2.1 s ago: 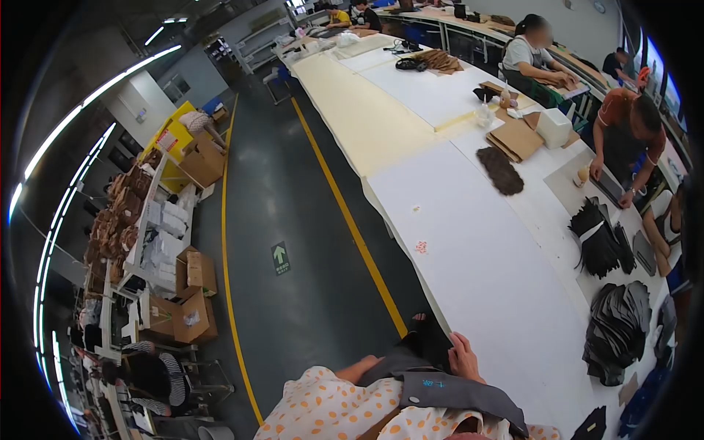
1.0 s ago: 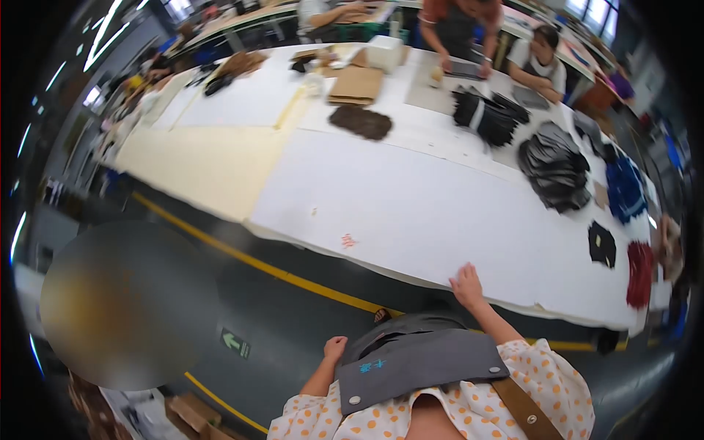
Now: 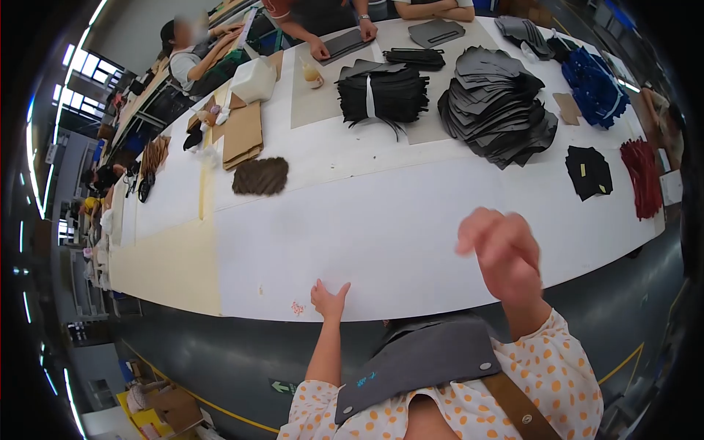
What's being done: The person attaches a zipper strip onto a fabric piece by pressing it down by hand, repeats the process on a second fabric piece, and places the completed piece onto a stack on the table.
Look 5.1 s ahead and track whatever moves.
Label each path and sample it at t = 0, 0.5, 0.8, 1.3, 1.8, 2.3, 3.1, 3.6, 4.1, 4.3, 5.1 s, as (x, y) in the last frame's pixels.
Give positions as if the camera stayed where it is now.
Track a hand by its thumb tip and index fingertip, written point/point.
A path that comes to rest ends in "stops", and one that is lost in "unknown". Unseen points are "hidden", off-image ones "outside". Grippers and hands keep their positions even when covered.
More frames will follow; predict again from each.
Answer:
right hand: (512, 263)/(484, 259) (637, 291)/(610, 305) (633, 277)/(603, 299) (431, 268)/(430, 239) (436, 283)/(428, 249) stops

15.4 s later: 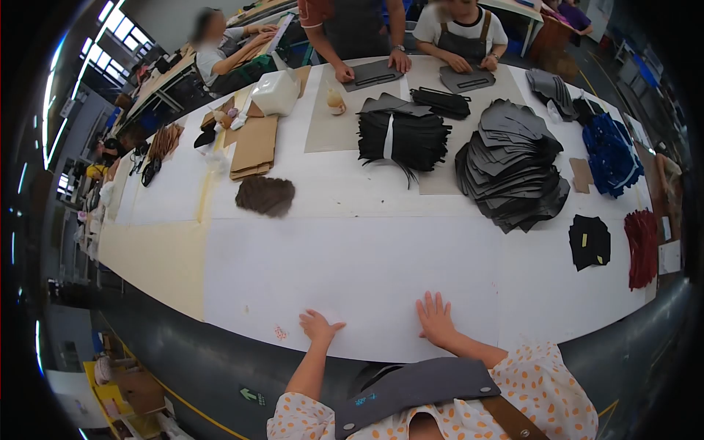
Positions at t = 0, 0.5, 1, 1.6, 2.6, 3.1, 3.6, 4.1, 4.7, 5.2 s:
left hand: (342, 327)/(307, 310) (334, 333)/(319, 322) (297, 418)/(299, 418) (254, 405)/(259, 405) (170, 396)/(174, 396) (189, 402)/(194, 402) (214, 377)/(218, 373) (116, 437)/outside unknown
right hand: (421, 337)/(419, 302) (429, 327)/(422, 297) (359, 360)/(355, 327) (280, 344)/(280, 333) (180, 332)/(182, 329) (144, 329)/(146, 328) (191, 423)/(195, 423) (227, 433)/(229, 432) outside (389, 437)/(391, 435)

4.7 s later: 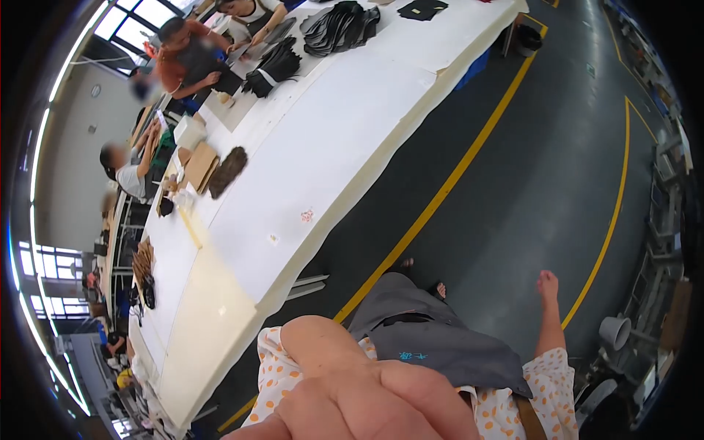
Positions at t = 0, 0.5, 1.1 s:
right hand: (540, 272)/(538, 273) (488, 212)/(488, 214) (429, 111)/(428, 114)

